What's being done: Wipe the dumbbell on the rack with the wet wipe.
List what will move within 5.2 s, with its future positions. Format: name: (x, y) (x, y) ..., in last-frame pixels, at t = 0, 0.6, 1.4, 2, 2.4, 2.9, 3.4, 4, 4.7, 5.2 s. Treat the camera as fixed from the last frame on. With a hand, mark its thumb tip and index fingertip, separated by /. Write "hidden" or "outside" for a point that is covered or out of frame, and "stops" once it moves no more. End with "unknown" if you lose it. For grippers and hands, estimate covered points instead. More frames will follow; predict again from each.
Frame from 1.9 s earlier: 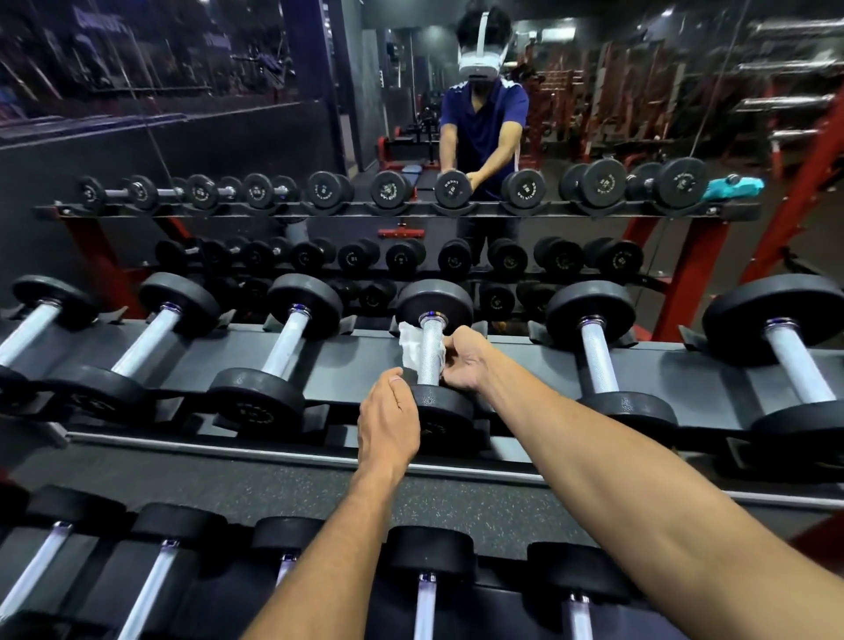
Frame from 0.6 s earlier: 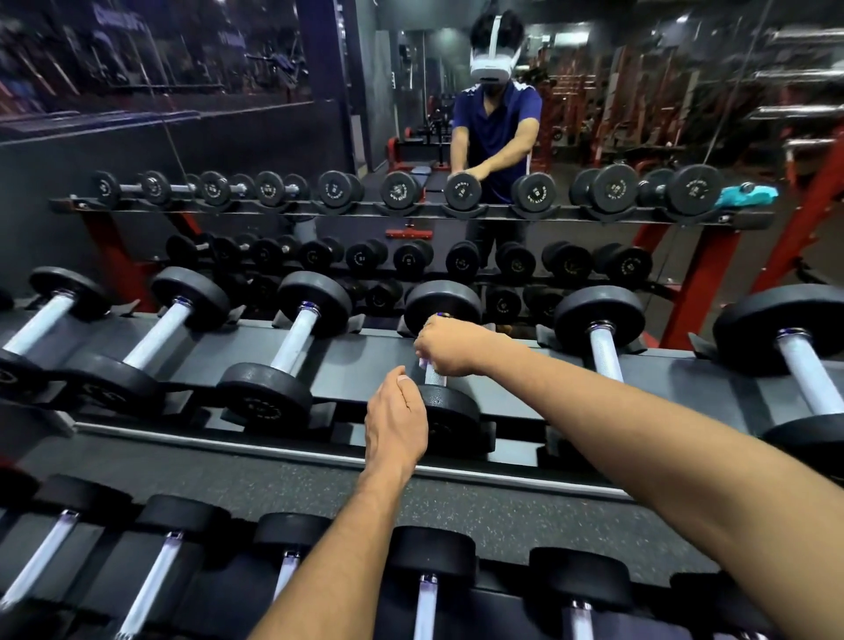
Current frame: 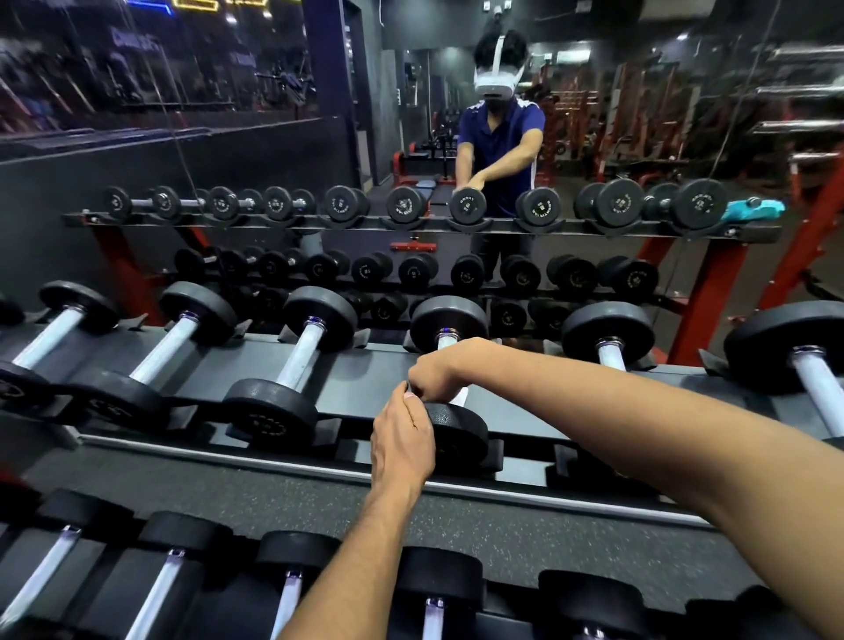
white wet wipe: (411, 388) (430, 379) (434, 375) (433, 371) (461, 387) (465, 407) (396, 504) (302, 442) (297, 344) (291, 335)
left hand: (405, 393)/(412, 388) (406, 393)/(403, 380) (407, 394)/(406, 380) (406, 394)/(410, 382) (411, 393)/(405, 383) (397, 440)/(404, 410) (305, 505)/(320, 466) (205, 442)/(227, 416) (241, 367)/(247, 354) (248, 370)/(253, 352)
right hand: (421, 394)/(438, 393) (432, 377)/(439, 382) (436, 383)/(440, 382) (455, 378)/(435, 372) (456, 388)/(464, 402) (478, 398)/(469, 416) (418, 502)/(407, 515) (317, 443)/(313, 450) (312, 344)/(301, 348) (302, 355)/(290, 360)

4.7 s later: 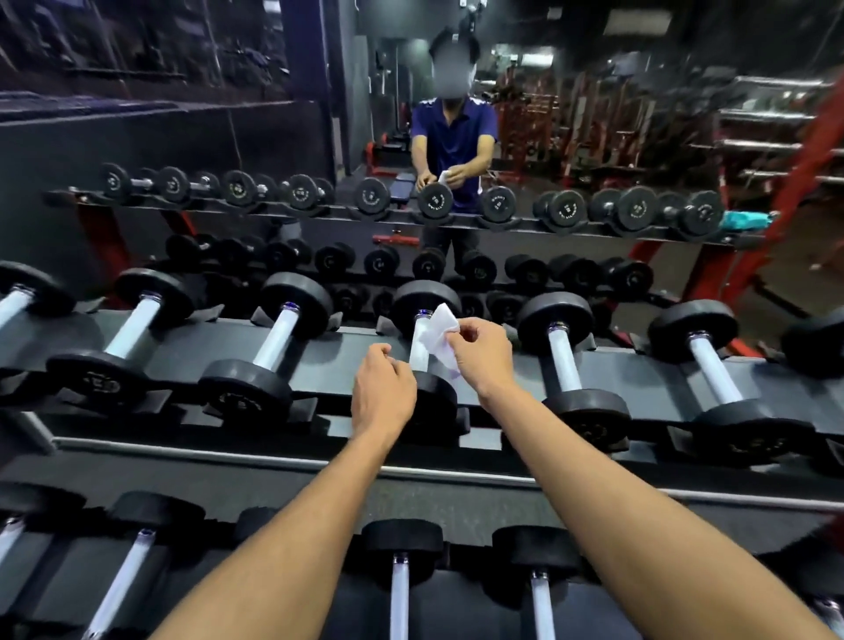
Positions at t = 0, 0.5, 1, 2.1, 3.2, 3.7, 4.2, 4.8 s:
white wet wipe: (442, 337) (413, 328) (412, 345) (411, 350) (409, 361) (416, 361) (426, 365) (408, 342)
right hand: (457, 336)/(447, 340) (425, 348)/(414, 352) (441, 351)/(413, 352) (434, 360)/(414, 366) (434, 377)/(416, 375) (422, 373)/(417, 368) (420, 370)/(443, 369) (426, 340)/(418, 335)

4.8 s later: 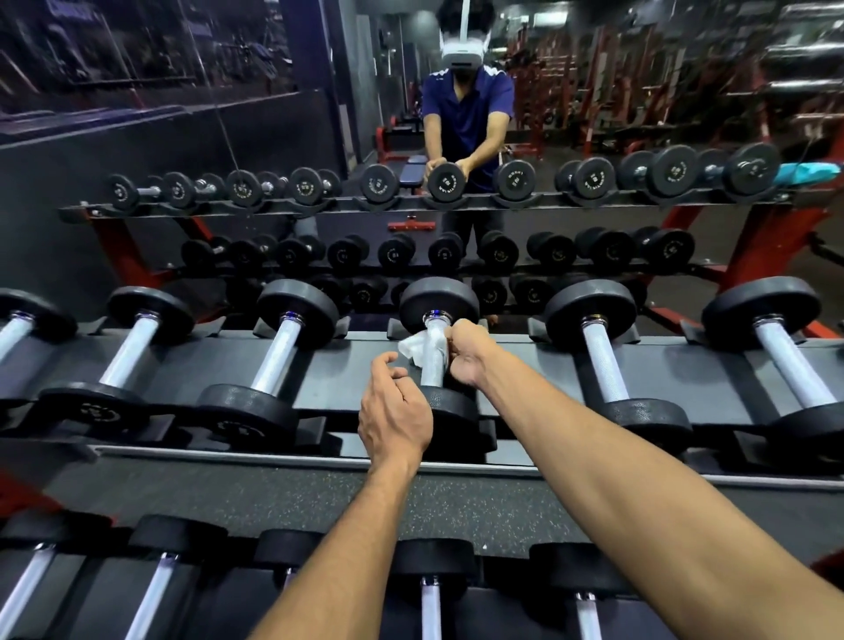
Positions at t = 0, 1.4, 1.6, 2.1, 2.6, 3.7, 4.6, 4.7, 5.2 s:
white wet wipe: (422, 346) (441, 346) (442, 341) (423, 352) (428, 363) (382, 446) (223, 438) (222, 428) (196, 356)
left hand: (396, 379)/(397, 356) (397, 378)/(391, 355) (400, 378)/(392, 355) (399, 378)/(388, 355) (402, 378)/(391, 356) (397, 463)/(397, 457) (215, 443)/(215, 442) (217, 429)/(219, 423) (185, 364)/(170, 387)
right hand: (442, 343)/(433, 337) (447, 354)/(462, 358) (445, 344)/(447, 357) (416, 351)/(434, 363) (430, 370)/(426, 376) (392, 433)/(388, 444) (257, 456)/(255, 451) (247, 443)/(247, 438) (260, 394)/(279, 386)

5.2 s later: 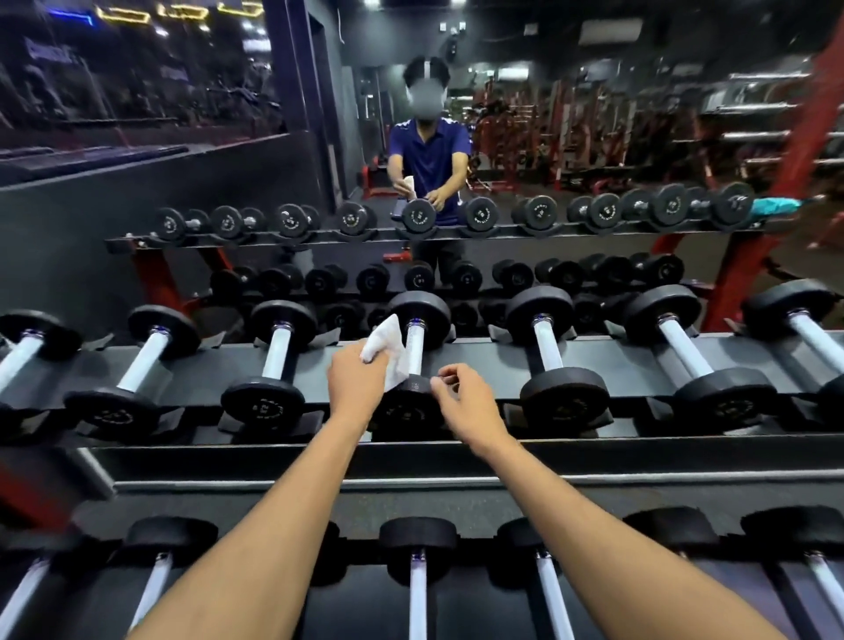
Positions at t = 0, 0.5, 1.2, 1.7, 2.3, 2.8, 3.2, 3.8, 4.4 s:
white wet wipe: (388, 348) (387, 345) (414, 356) (415, 350) (413, 367) (408, 371) (413, 370) (417, 369) (410, 366)
left hand: (374, 356)/(372, 373) (376, 353)/(377, 356) (405, 350)/(417, 344) (406, 360)/(429, 348) (402, 363)/(427, 369) (399, 371)/(421, 375) (406, 374)/(413, 376) (419, 366)/(403, 372) (416, 368)/(403, 366)
right hand: (433, 380)/(438, 376) (421, 374)/(419, 391) stops

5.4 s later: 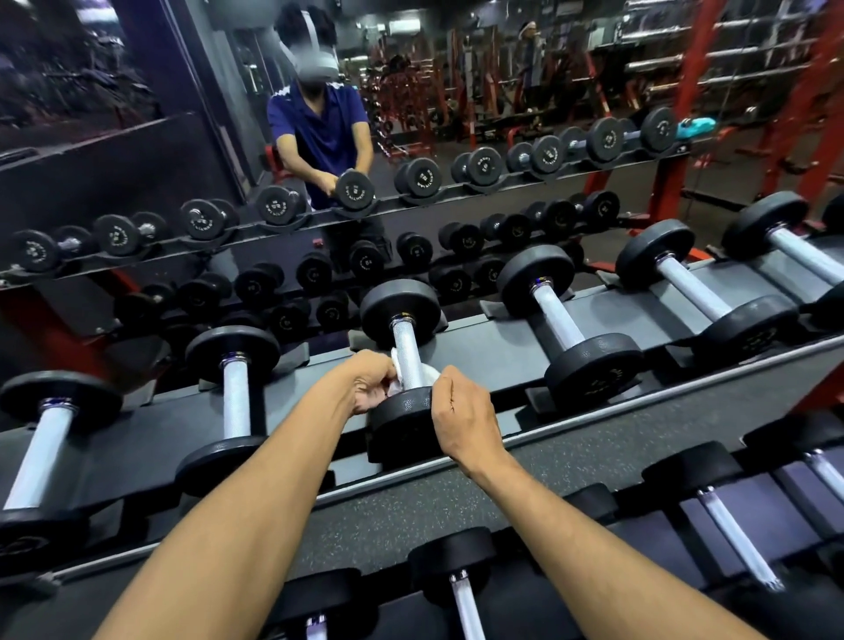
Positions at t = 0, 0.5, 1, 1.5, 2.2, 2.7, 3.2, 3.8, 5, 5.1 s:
white wet wipe: (411, 372) (418, 348) (403, 377) (411, 339) (426, 375) (424, 371) (421, 365) (275, 417) (226, 398) (234, 398)
left hand: (389, 383)/(405, 374) (393, 350)/(414, 346) (397, 390)/(383, 384) (406, 357)/(421, 363) (424, 369)/(420, 373) (428, 354)/(406, 359) (420, 380)/(419, 380) (259, 421)/(262, 430) (240, 403)/(227, 417) (241, 413)/(241, 420)
right hand: (448, 379)/(443, 401) (446, 381)/(441, 400) (449, 381)/(441, 400) (454, 382)/(444, 401) (446, 378)/(441, 398) (447, 378)/(443, 399) (446, 379)/(432, 397) (434, 369)/(430, 399) (303, 425)/(331, 390) (297, 418)/(325, 379)

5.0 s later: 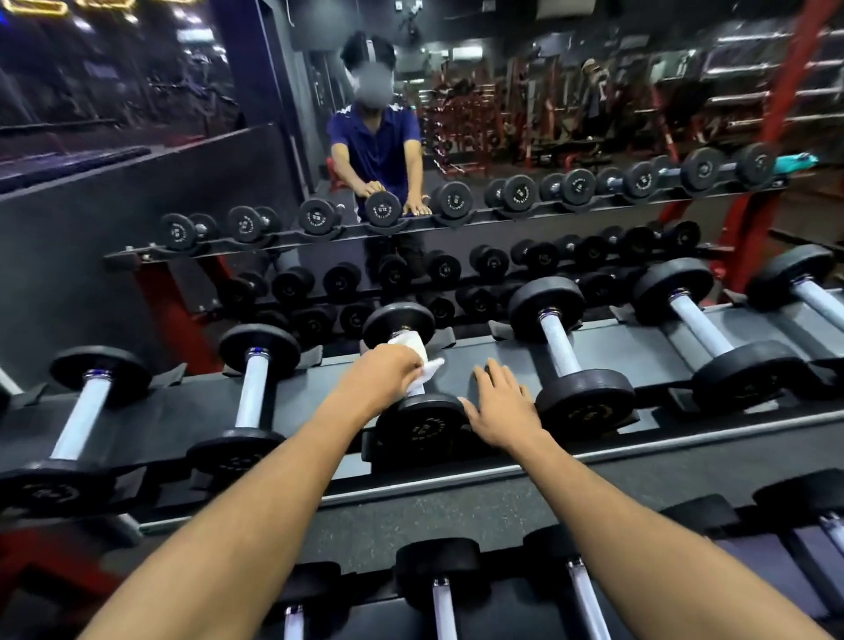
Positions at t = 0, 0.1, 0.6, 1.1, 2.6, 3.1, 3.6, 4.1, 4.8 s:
white wet wipe: (415, 360) (417, 363) (421, 375) (417, 388) (413, 370) (410, 355) (408, 352) (406, 381) (413, 377)
left hand: (433, 365)/(410, 378) (429, 375)/(415, 383) (424, 387)/(418, 390) (422, 372)/(410, 381) (415, 379)/(415, 366) (409, 365)/(392, 367) (411, 359)/(396, 361) (405, 380)/(393, 376) (401, 368)/(416, 378)
right hand: (461, 397)/(479, 370) (455, 390)/(472, 360) stops

